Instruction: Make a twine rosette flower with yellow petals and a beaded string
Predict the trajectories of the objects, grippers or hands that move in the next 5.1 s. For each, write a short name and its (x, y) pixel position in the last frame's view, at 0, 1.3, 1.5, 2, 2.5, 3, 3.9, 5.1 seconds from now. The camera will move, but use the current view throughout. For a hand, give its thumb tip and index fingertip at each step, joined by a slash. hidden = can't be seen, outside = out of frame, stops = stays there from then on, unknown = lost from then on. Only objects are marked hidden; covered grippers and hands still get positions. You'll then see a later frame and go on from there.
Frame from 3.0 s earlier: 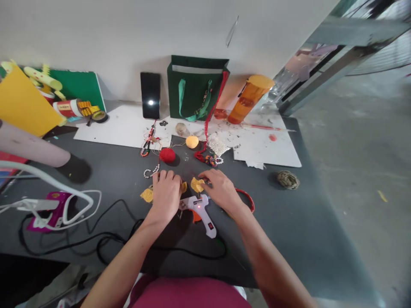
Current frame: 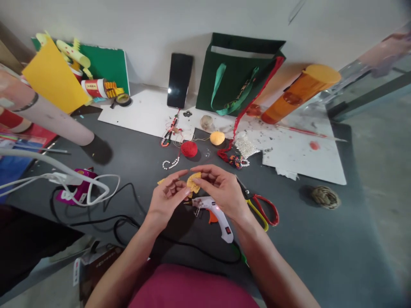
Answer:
yellow crocheted petal: (195, 181) (183, 195) (181, 194) (182, 189) (182, 189) (175, 186) stops
yellow crocheted petal: (190, 190) (170, 200) (173, 199) (173, 197) (181, 195) (187, 193) stops
left hand: (192, 189)/(188, 173) (161, 190)/(171, 191) (171, 198)/(169, 190) (168, 200)/(168, 186) (157, 193)/(159, 187) (164, 196)/(169, 192) (167, 195)/(174, 189) (166, 184)/(169, 176)
right hand: (194, 178)/(191, 171) (182, 196)/(174, 195) (186, 193)/(177, 185) (179, 197)/(178, 186) (179, 190)/(181, 189) (175, 185)/(174, 185) (178, 183)/(175, 182) (180, 183)/(180, 183)

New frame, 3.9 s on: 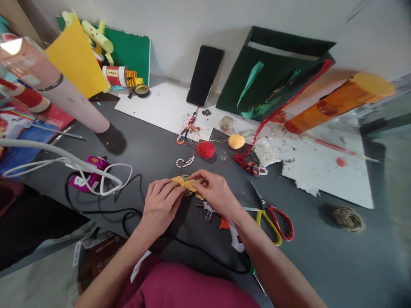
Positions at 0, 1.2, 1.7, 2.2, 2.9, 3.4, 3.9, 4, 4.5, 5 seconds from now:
left hand: (180, 194)/(187, 189) (179, 182)/(183, 174) (177, 180)/(183, 174) (180, 177)/(182, 169) (178, 174)/(181, 169) (178, 180)/(181, 171) (180, 181)/(182, 170) (179, 181)/(182, 170) (180, 181)/(184, 169) (183, 192)/(189, 187)
right hand: (193, 182)/(189, 182) (194, 183)/(194, 184) (196, 177)/(197, 177) (192, 174)/(191, 175) (192, 174)/(191, 174) (196, 180)/(195, 180) (198, 181)/(193, 182) (198, 181)/(194, 182) (194, 184)/(193, 183) (193, 183)/(193, 182)

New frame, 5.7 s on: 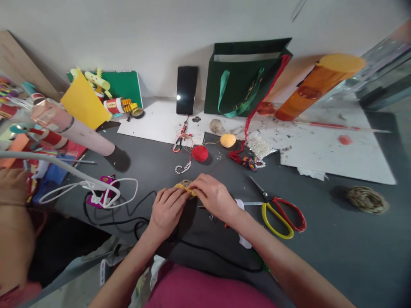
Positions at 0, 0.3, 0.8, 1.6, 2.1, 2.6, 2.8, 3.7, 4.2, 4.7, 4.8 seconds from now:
white hot glue gun: (236, 210) (236, 210) (236, 210) (231, 211) (231, 214) (226, 209) (217, 204) (213, 202) (217, 203) (211, 199) (211, 199)
left hand: (183, 200)/(190, 194) (178, 197)/(185, 195) (181, 200)/(190, 193) (170, 193)/(178, 188) (174, 215)/(178, 212) (223, 275)/(232, 274) (206, 256)/(211, 243) (180, 199)/(181, 193) (180, 193)/(182, 194) stops
right hand: (194, 187)/(189, 190) (193, 187)/(189, 190) (191, 187)/(189, 190) (234, 224)/(240, 221) (238, 231)/(240, 223) (217, 231)/(212, 223) (211, 225)/(206, 218) (199, 207)/(210, 220) (203, 210)/(210, 221) (199, 206)/(208, 220) (199, 206)/(209, 221)

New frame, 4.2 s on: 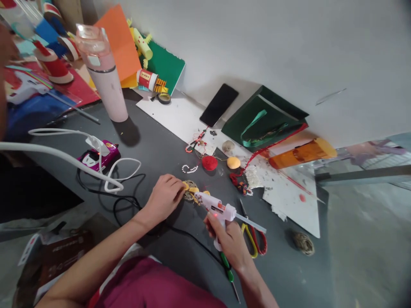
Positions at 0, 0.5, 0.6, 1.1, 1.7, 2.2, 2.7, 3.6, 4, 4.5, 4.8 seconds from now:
white hot glue gun: (218, 210) (214, 205) (214, 205) (214, 207) (221, 209) (232, 210) (237, 212) (243, 214) (230, 203) (222, 198) (220, 197)
left hand: (185, 189)/(186, 190) (185, 189)/(186, 189) (185, 189)/(186, 189) (186, 189)/(187, 188) (187, 190)/(188, 189) (187, 190)/(190, 189) (187, 190)/(189, 191) (182, 192)/(185, 192) (189, 188)/(188, 186) (187, 181)/(188, 182) (188, 182)/(189, 183)
right hand: (208, 211)/(204, 224) (204, 207)/(203, 222) (204, 207)/(204, 224) (203, 210)/(206, 230) (209, 211)/(208, 230) (223, 209)/(216, 230) (235, 212)/(226, 230) (245, 215)/(234, 231) (225, 203)/(215, 219) (214, 197)/(209, 215) (212, 196)/(212, 218)

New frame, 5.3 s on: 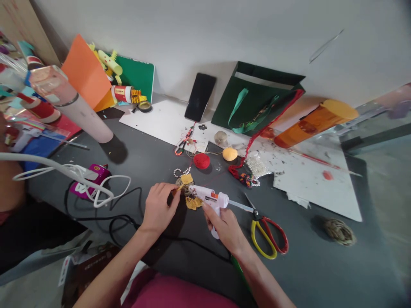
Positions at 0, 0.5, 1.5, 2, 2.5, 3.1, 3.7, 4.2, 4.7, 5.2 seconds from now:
white hot glue gun: (213, 199) (216, 201) (219, 201) (221, 200) (217, 197) (239, 203) (235, 203) (237, 209) (229, 217) (229, 217)
left hand: (177, 190)/(178, 191) (183, 192)/(183, 191) (186, 195)/(186, 193) (186, 195)/(189, 191) (187, 195)/(190, 190) (168, 186)/(172, 183) (222, 233)/(217, 240) (216, 221)/(211, 234) (201, 207)/(196, 205) (177, 183)/(176, 186)
right hand: (202, 202)/(209, 223) (204, 202)/(209, 229) (208, 201)/(210, 227) (210, 199)/(210, 224) (209, 197)/(208, 220) (234, 203)/(221, 202) (235, 203)/(221, 199) (232, 217)/(222, 219) (234, 245)/(228, 230) (196, 186)/(192, 188)

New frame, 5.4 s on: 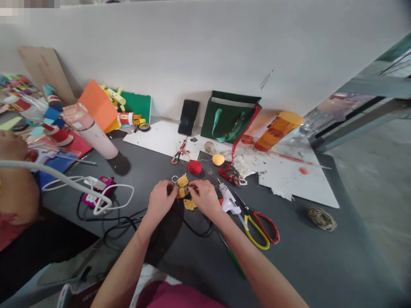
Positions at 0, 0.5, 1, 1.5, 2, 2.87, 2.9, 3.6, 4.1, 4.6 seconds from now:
twine rosette: (182, 187) (205, 193) (217, 195) (218, 190) (221, 192) (219, 197) (219, 195) (215, 201) (213, 198) (218, 200)
yellow crocheted petal: (181, 192) (205, 203) (218, 205) (221, 198) (223, 203) hidden hidden (230, 199) stops
yellow crocheted petal: (182, 181) (203, 185) (214, 188) (209, 184) (213, 190) hidden hidden hidden hidden hidden
left hand: (176, 187)/(175, 189) (201, 187)/(196, 186) (221, 194)/(216, 191) (216, 188)/(210, 185) (219, 195)/(211, 186) (217, 197)/(216, 186) (216, 197)/(215, 185) (212, 206)/(216, 186) (213, 202)/(217, 186) (215, 203)/(217, 189)
right hand: (191, 187)/(187, 188) (208, 197)/(212, 189) (219, 199)/(221, 192) (220, 199)/(220, 189) (220, 198)/(221, 191) (226, 206)/(226, 195) (227, 205)/(229, 192) (233, 198)/(231, 190) (241, 198)/(236, 190) (236, 203)/(238, 190)

